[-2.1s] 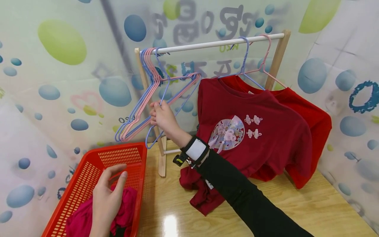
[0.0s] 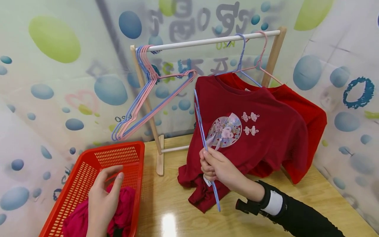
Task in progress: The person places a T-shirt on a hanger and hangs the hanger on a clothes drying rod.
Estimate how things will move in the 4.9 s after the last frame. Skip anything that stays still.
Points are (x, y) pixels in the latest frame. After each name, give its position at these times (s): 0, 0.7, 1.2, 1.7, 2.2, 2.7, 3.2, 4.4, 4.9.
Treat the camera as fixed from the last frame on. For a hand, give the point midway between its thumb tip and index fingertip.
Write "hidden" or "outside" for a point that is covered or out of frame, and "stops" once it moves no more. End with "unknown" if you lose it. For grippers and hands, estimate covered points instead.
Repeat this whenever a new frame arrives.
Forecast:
blue wire hanger: (203, 137) (208, 149) (206, 149) (208, 147) (209, 144) (211, 148) (209, 158) (210, 162) (211, 160)
magenta T-shirt: (120, 212) (120, 212) (120, 212) (120, 212) (120, 212) (120, 212) (120, 212) (112, 210) (111, 209)
left hand: (127, 169) (129, 169) (127, 167) (127, 167) (122, 168) (106, 166) (105, 165) (108, 209) (106, 205)
right hand: (206, 157) (215, 164) (216, 167) (221, 162) (227, 159) (230, 164) (231, 173) (234, 177) (235, 176)

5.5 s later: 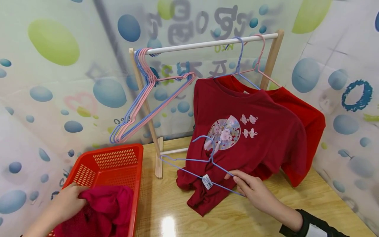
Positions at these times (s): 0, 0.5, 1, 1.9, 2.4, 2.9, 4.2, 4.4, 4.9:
blue wire hanger: (211, 161) (214, 156) (221, 149) (235, 144) (233, 144) (232, 144) (231, 143) (232, 143) (233, 140)
magenta T-shirt: (102, 211) (91, 200) (97, 177) (172, 165) (175, 182) (182, 188) (186, 188) (183, 188) (178, 184)
left hand: (94, 196) (78, 182) (72, 161) (149, 145) (165, 164) (179, 173) (168, 210) (162, 196) (150, 161)
right hand: (234, 178) (237, 174) (243, 169) (254, 166) (252, 165) (251, 165) (249, 164) (249, 163) (251, 161)

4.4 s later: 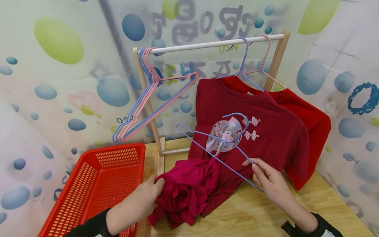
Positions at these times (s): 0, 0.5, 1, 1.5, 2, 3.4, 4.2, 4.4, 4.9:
blue wire hanger: (235, 144) (237, 142) (237, 142) (240, 142) (245, 142) (250, 148) (243, 151) (241, 153) (238, 155)
magenta T-shirt: (186, 189) (182, 186) (174, 182) (173, 184) (172, 184) (170, 182) (169, 186) (170, 188) (173, 190)
left hand: (164, 197) (152, 161) (149, 148) (153, 152) (155, 150) (153, 146) (159, 152) (163, 156) (169, 165)
right hand: (252, 165) (254, 163) (256, 164) (258, 166) (263, 165) (267, 168) (262, 170) (261, 171) (259, 172)

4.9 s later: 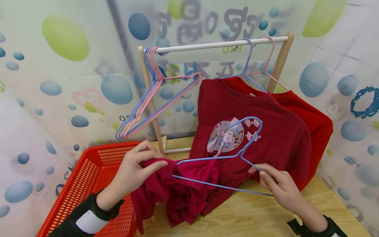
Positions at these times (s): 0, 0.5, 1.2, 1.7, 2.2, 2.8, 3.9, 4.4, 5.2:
blue wire hanger: (240, 155) (237, 156) (230, 159) (226, 160) (220, 160) (213, 159) (202, 163) (200, 162) (175, 139)
left hand: (171, 163) (174, 167) (177, 171) (179, 172) (181, 174) (182, 172) (188, 172) (190, 171) (171, 152)
right hand: (260, 173) (259, 173) (254, 174) (251, 174) (247, 173) (241, 171) (232, 175) (229, 174) (223, 179)

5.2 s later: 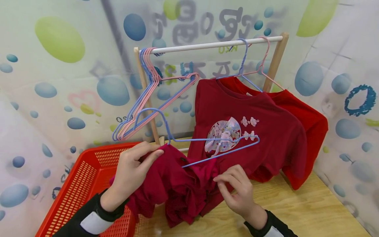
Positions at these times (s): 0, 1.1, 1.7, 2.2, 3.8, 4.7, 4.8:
blue wire hanger: (172, 140) (153, 129) (148, 121) (154, 128) (162, 144) (172, 153) (174, 153)
magenta T-shirt: (173, 183) (178, 177) (192, 165) (194, 172) (195, 180) (191, 187) (190, 187)
left hand: (168, 153) (150, 145) (147, 137) (153, 144) (160, 157) (167, 164) (169, 164)
right hand: (220, 179) (233, 157) (258, 125) (259, 134) (258, 145) unknown

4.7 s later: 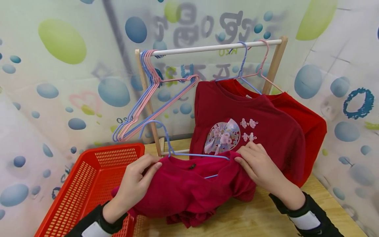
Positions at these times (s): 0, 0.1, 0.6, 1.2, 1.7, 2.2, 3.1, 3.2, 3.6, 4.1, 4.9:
blue wire hanger: (172, 153) (173, 154) (176, 154) (179, 154) (182, 154) (189, 155) (196, 156) (196, 156) (196, 154) (203, 152) (217, 151)
magenta T-shirt: (189, 188) (189, 188) (188, 189) (188, 189) (189, 189) (192, 189) (194, 190) (194, 190) (195, 188) (196, 188) (197, 186)
left hand: (167, 165) (168, 165) (170, 165) (173, 165) (177, 165) (183, 166) (188, 167) (189, 167) (190, 162) (184, 158) (145, 178)

